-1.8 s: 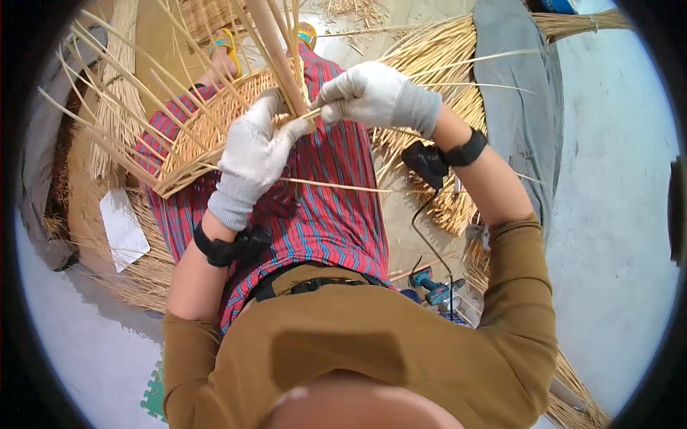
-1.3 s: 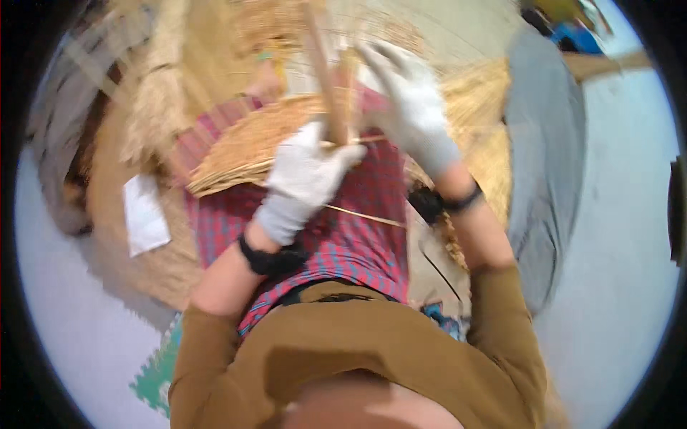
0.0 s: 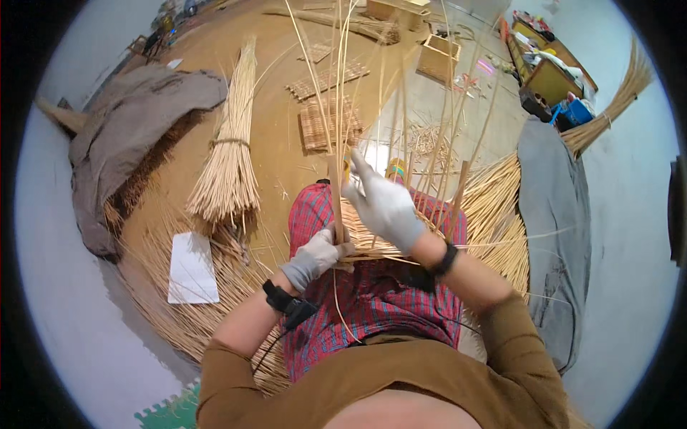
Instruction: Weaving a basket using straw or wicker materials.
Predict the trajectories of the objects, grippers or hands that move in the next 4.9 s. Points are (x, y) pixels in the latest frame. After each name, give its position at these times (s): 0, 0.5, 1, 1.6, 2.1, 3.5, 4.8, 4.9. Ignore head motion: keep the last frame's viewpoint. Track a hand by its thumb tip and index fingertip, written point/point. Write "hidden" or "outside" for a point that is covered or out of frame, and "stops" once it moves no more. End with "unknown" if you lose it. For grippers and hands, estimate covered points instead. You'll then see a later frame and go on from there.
unfinished wicker basket: (392, 234) (387, 236) (391, 232) (384, 231) (383, 232) (370, 230) stops
left hand: (355, 246)/(349, 237) (347, 245)/(350, 240) (349, 243)/(350, 239) (349, 240)/(347, 240) (355, 243)/(348, 245) (348, 228)/(331, 242) (370, 247)/(381, 234) (371, 249)/(380, 233)
right hand: (345, 192)/(357, 156) (361, 164)/(363, 146) (406, 262)/(400, 262) (402, 235)/(406, 211) (367, 265)/(363, 226) (372, 229)/(378, 223) (435, 169)/(452, 122) (423, 164)/(441, 120)

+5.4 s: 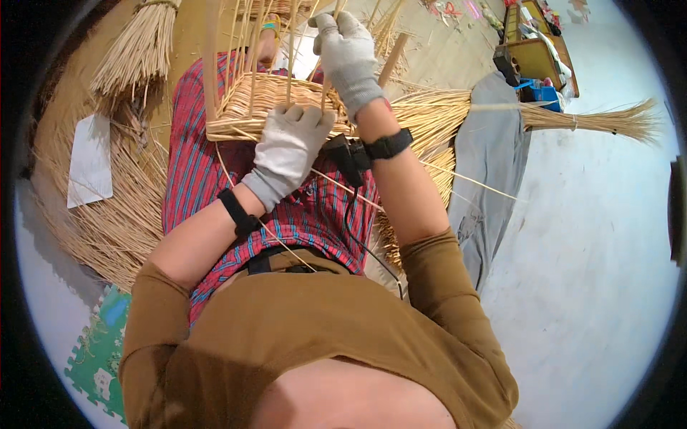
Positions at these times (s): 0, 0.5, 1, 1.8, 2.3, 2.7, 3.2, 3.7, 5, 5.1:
unfinished wicker basket: (284, 107) (287, 112) (277, 108) (278, 103) (255, 95) (283, 130) (301, 111) (299, 110) (298, 112) (304, 110)
left hand: (314, 138)/(325, 117) (313, 142)/(324, 128) (288, 133)/(313, 107) (331, 135)/(330, 116) (337, 121)/(327, 110) (289, 195)/(276, 179) (233, 118)/(230, 104) (238, 121)/(234, 104) (259, 120)/(239, 108) (261, 118)/(237, 107)
right hand: (320, 24)/(319, 32) (363, 124)/(354, 135) (336, 49)/outside (359, 140)/(356, 115) (353, 127)/(354, 93) (354, 159)/(360, 143) (298, 155)/(294, 133) (294, 110)/(303, 96) (282, 120)/(296, 101) (290, 116)/(312, 115)

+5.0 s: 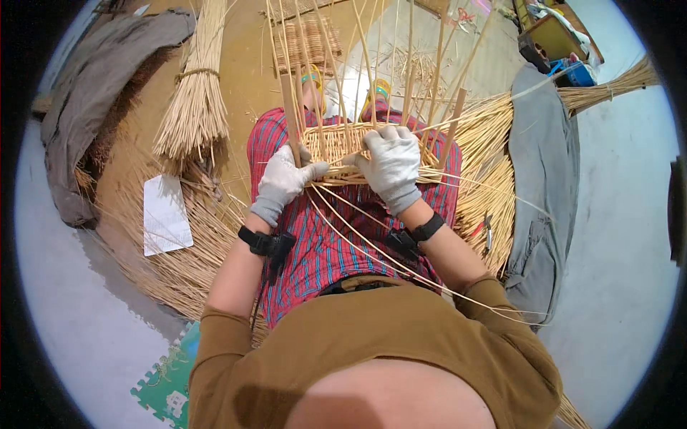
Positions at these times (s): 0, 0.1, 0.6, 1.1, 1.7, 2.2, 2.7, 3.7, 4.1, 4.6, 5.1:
unfinished wicker basket: (360, 156) (364, 153) (367, 158) (367, 154) (362, 153) (359, 154) (357, 154) (356, 130) (355, 123) (357, 118) (364, 120)
left hand: (327, 168)/(306, 159) (328, 166)/(305, 159) (328, 160)/(302, 162) (324, 154)/(304, 159) (320, 175)/(302, 157) (319, 173)/(301, 156) (319, 171)/(297, 153) (340, 142)/(329, 104) (331, 129)/(325, 101) (342, 130)/(335, 97) (354, 132)/(364, 106)
right hand: (347, 165)/(356, 147) (353, 160)/(372, 155) (345, 104)/(337, 70) (341, 151)/(350, 141) (390, 158)/(389, 144) (383, 144)/(386, 106) (368, 123)/(368, 96) (350, 143)/(370, 103) (354, 126)/(367, 108) (367, 132)/(385, 93) (393, 135)/(400, 105)

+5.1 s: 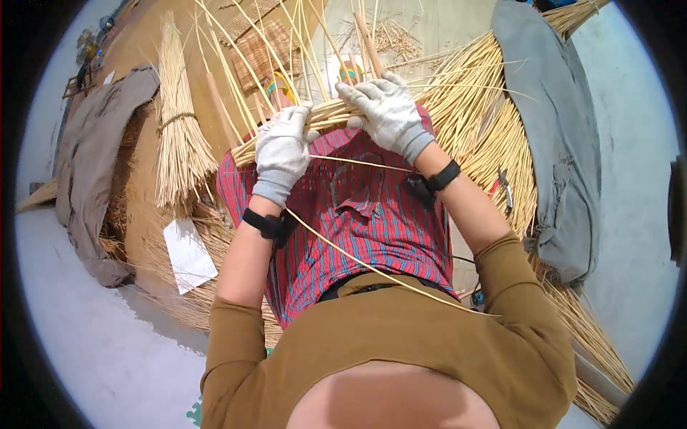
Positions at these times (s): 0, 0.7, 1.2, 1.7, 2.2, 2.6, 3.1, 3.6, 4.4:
unfinished wicker basket: (319, 118) (333, 149) (325, 143) (323, 147) stops
red-handled pruning shears: (501, 184) (501, 184) (501, 184) (501, 184) (497, 185) (488, 224) (488, 259) (490, 168) (342, 162)
bunch of wicker strand ends: hidden hidden hidden hidden hidden (416, 137) (420, 192) (415, 236) (411, 238)
left hand: (309, 134)/(308, 106) (330, 169)/(335, 141) (327, 154)/(336, 128) (332, 177)/(341, 134) (271, 216)/(281, 179) (393, 144)/(401, 121) (390, 189)/(409, 172) (393, 232)/(407, 222) (380, 234)/(399, 220)
right hand: (349, 124)/(343, 91) (405, 167)/(418, 122) (360, 155)/(372, 129) (476, 156)/(483, 149) (484, 192)/(508, 191) (485, 220)/(488, 226) (493, 245)/(489, 249) (473, 182)/(477, 161) (368, 165)/(364, 140)

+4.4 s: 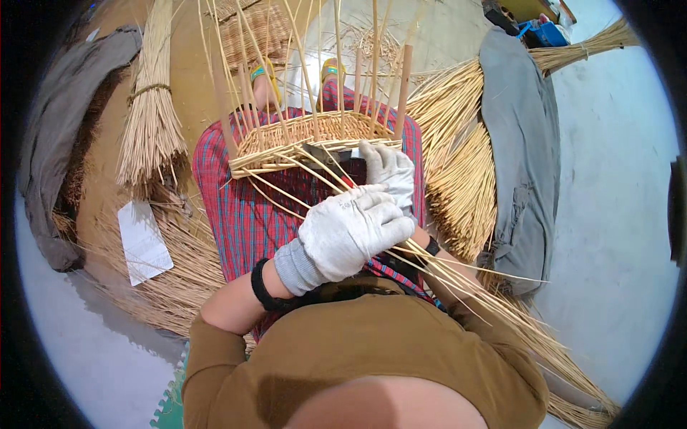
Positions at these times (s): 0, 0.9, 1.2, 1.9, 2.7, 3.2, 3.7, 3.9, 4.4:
unfinished wicker basket: (313, 142) (313, 142) (313, 142) (313, 142) (313, 142) (313, 142) (313, 142) (301, 144) (324, 156)
red-handled pruning shears: (336, 163) (320, 173) (321, 172) (289, 179) (348, 183) (386, 186) (406, 165) (405, 165) (458, 154)
bunch of wicker strand ends: (413, 247) (424, 199) (425, 198) (355, 262) (111, 283) hidden hidden hidden hidden
left hand: (383, 240)/(403, 228) (398, 187)/(405, 182) (399, 190)/(405, 180) (342, 277)/(348, 263) (66, 278)/(72, 272) (195, 288)/(190, 290) (304, 219)/(309, 208) (384, 153)/(377, 123) (317, 205)/(309, 175)
right hand: (362, 170)/(364, 144) (350, 178)/(350, 163) (348, 178)/(349, 164) (306, 208)/(307, 159) (352, 208)/(360, 167) (379, 209)/(388, 179) (395, 184)/(391, 177) (393, 184)/(390, 178) (445, 154)/(431, 151)

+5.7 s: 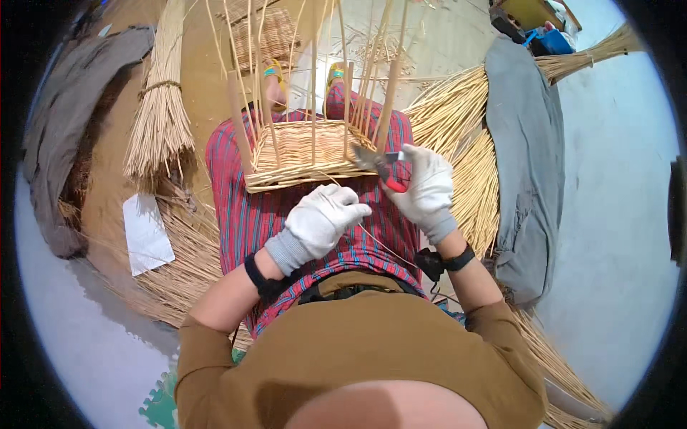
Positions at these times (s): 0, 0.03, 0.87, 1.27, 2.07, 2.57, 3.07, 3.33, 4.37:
unfinished wicker basket: (311, 153) (311, 153) (311, 153) (311, 153) (297, 151) (296, 142) (320, 166) (333, 153) (317, 156)
red-handled pruning shears: (383, 166) (377, 169) (387, 201) (376, 197) (456, 173) (465, 211) (445, 144) (453, 152) (403, 170)
long wicker rod: hidden hidden (390, 71) (219, 63) hidden hidden hidden hidden hidden
thin wicker strand: hidden hidden hidden hidden hidden hidden hidden (384, 197) (356, 254)
left hand: (353, 224)/(366, 206) (353, 226)/(364, 210) (402, 95)/(385, 60) (365, 120)/(368, 127) (375, 167)/(366, 140) (315, 148)/(316, 126) (283, 239)/(291, 208) (267, 182)/(263, 161) (339, 249)/(360, 244)
right hand: (387, 187)/(404, 153) (387, 188)/(399, 148) (392, 196)/(358, 206) (371, 186)/(355, 198) (433, 177)/(438, 176) (455, 205)/(457, 203) (424, 155)/(426, 140) (425, 160)/(428, 148) (397, 190)/(420, 151)

